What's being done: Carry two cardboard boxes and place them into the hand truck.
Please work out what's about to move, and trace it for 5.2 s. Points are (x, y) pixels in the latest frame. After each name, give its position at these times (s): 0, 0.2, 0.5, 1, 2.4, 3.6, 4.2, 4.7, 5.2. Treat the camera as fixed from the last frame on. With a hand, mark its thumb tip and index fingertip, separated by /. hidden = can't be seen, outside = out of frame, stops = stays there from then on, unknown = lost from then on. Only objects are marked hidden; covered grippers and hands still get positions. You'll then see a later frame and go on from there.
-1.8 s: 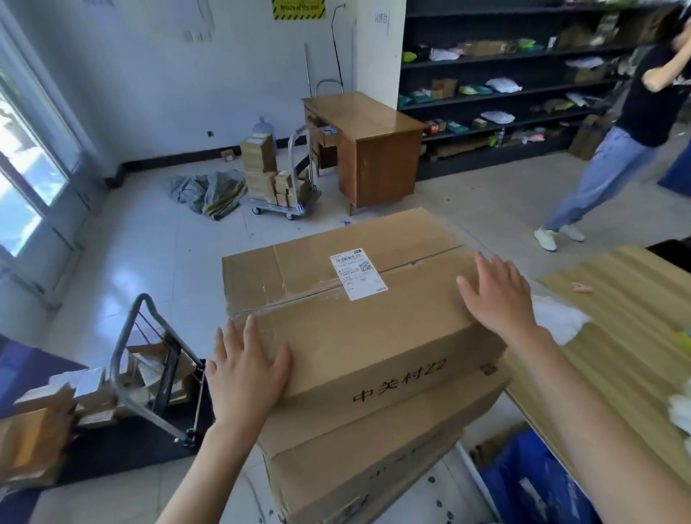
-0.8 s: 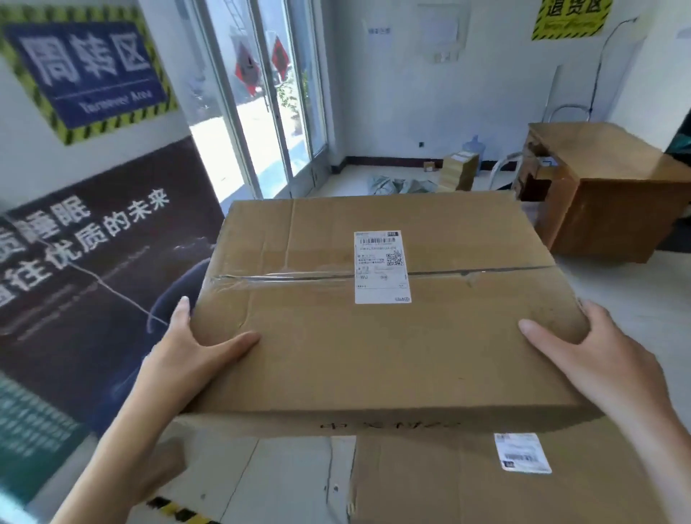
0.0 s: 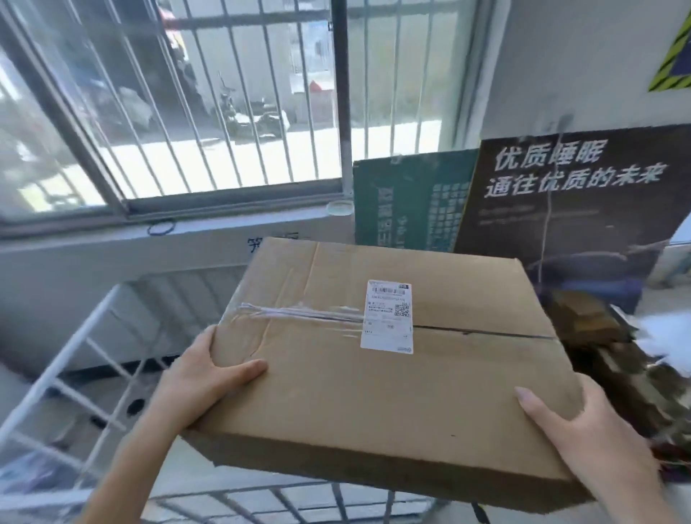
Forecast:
brown cardboard box with white shipping label: (383, 362) (310, 342) (301, 317) (317, 364) (346, 354) stops
left hand: (265, 361)/(231, 323) (204, 354)/(178, 332) (227, 329)/(204, 318) (271, 380)/(255, 372) (324, 392)/(331, 372) (384, 366)/(388, 344) outside outside outside
right hand: (514, 383)/(560, 380) (417, 354)/(454, 334) (376, 327)/(403, 307) (373, 370)/(393, 360) (379, 394)/(379, 373) (413, 378)/(432, 359) outside unknown

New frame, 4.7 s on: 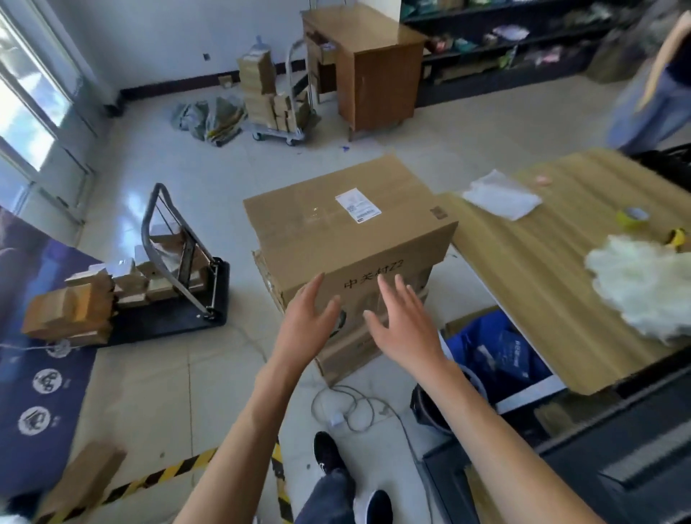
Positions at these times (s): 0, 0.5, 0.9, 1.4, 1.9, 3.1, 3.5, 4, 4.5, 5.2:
brown cardboard box with red-stamped label: (348, 232) (348, 232) (347, 221) (350, 226) (270, 233) outside outside outside outside outside
left hand: (337, 294)/(320, 269) (300, 256)/(268, 251) (303, 254)/(263, 252) (302, 253)/(279, 255) (196, 282)/(157, 283) unknown
right hand: (367, 309)/(381, 272) (377, 243)/(390, 217) (392, 229)/(398, 207) (409, 202)/(429, 201) (348, 209)/(366, 203) outside outside outside outside outside

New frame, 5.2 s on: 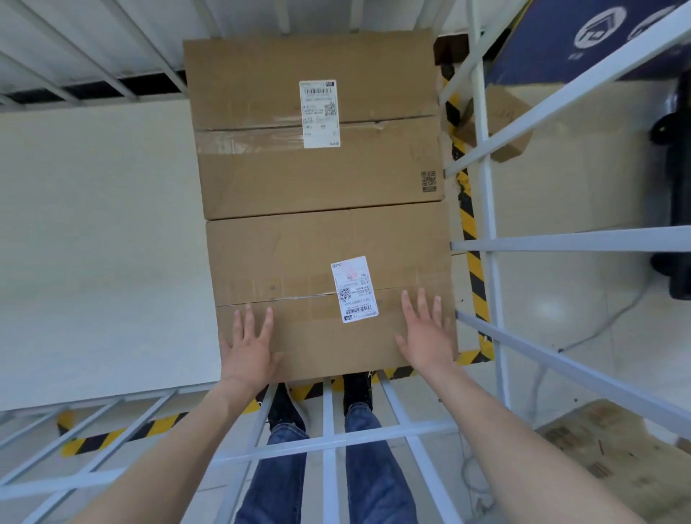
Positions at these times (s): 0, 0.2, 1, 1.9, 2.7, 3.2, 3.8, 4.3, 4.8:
brown cardboard box with red-stamped label: (331, 294) (362, 302) stops
left hand: (280, 347)/(265, 306) (297, 328)/(280, 276) unknown
right hand: (399, 332)/(409, 290) (406, 315)/(426, 264) unknown

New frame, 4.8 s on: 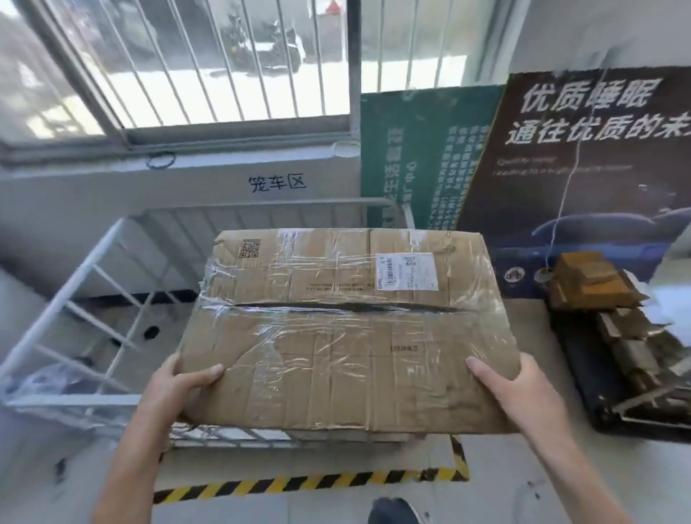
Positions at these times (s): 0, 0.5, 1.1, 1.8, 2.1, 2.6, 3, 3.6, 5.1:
worn cardboard box covered in clear tape: (348, 327) (253, 286) (187, 307) (222, 340) (227, 345) (235, 312) (237, 298) stops
left hand: (228, 371)/(208, 354) (135, 313)/(122, 316) (103, 318)/(99, 314) (169, 352)/(165, 351) (183, 359)/(168, 355) (215, 327)/(210, 319) (221, 316)/(216, 306) (230, 297)/(232, 282) outside
right hand: (469, 356)/(498, 363) (334, 268)/(359, 272) (233, 288)/(256, 293) (263, 338)/(282, 339) (256, 362)/(266, 349) (255, 336)/(272, 322) (260, 322)/(275, 309) (278, 298)/(291, 285) outside

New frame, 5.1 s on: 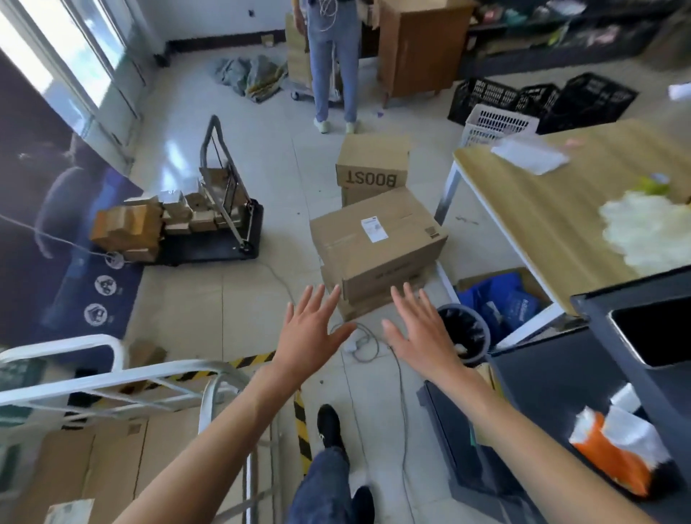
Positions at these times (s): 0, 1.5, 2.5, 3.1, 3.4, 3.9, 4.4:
brown cardboard box with taped seam and label: (378, 240) (372, 220) (329, 189) (174, 256) outside outside outside
left hand: (354, 321)/(336, 281) (356, 256)/(326, 251) (292, 228)/(259, 241) (125, 383)/(55, 446) outside unknown
right hand: (385, 319)/(394, 285) (415, 227)/(429, 213) (381, 197)/(393, 197) (259, 203)/(278, 193) (141, 333)/(159, 303) outside outside

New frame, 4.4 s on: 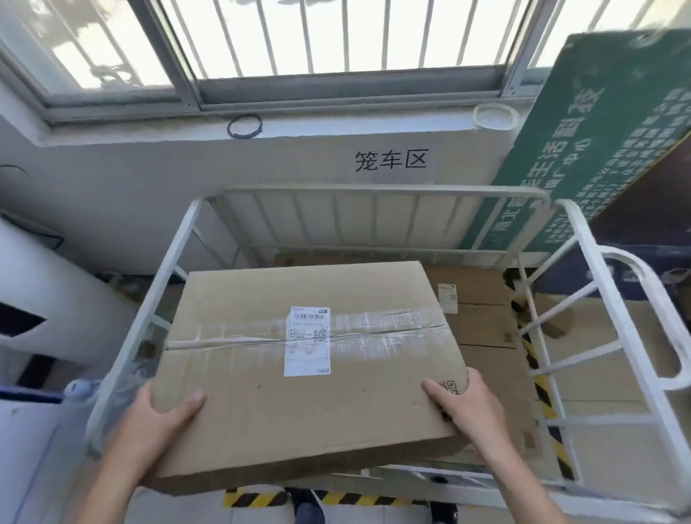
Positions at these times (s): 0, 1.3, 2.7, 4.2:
left hand: (204, 396)/(176, 387) (264, 386)/(250, 382) (302, 396)/(287, 373) outside
right hand: (422, 381)/(448, 379) (365, 396)/(380, 397) (360, 398)/(368, 375) outside

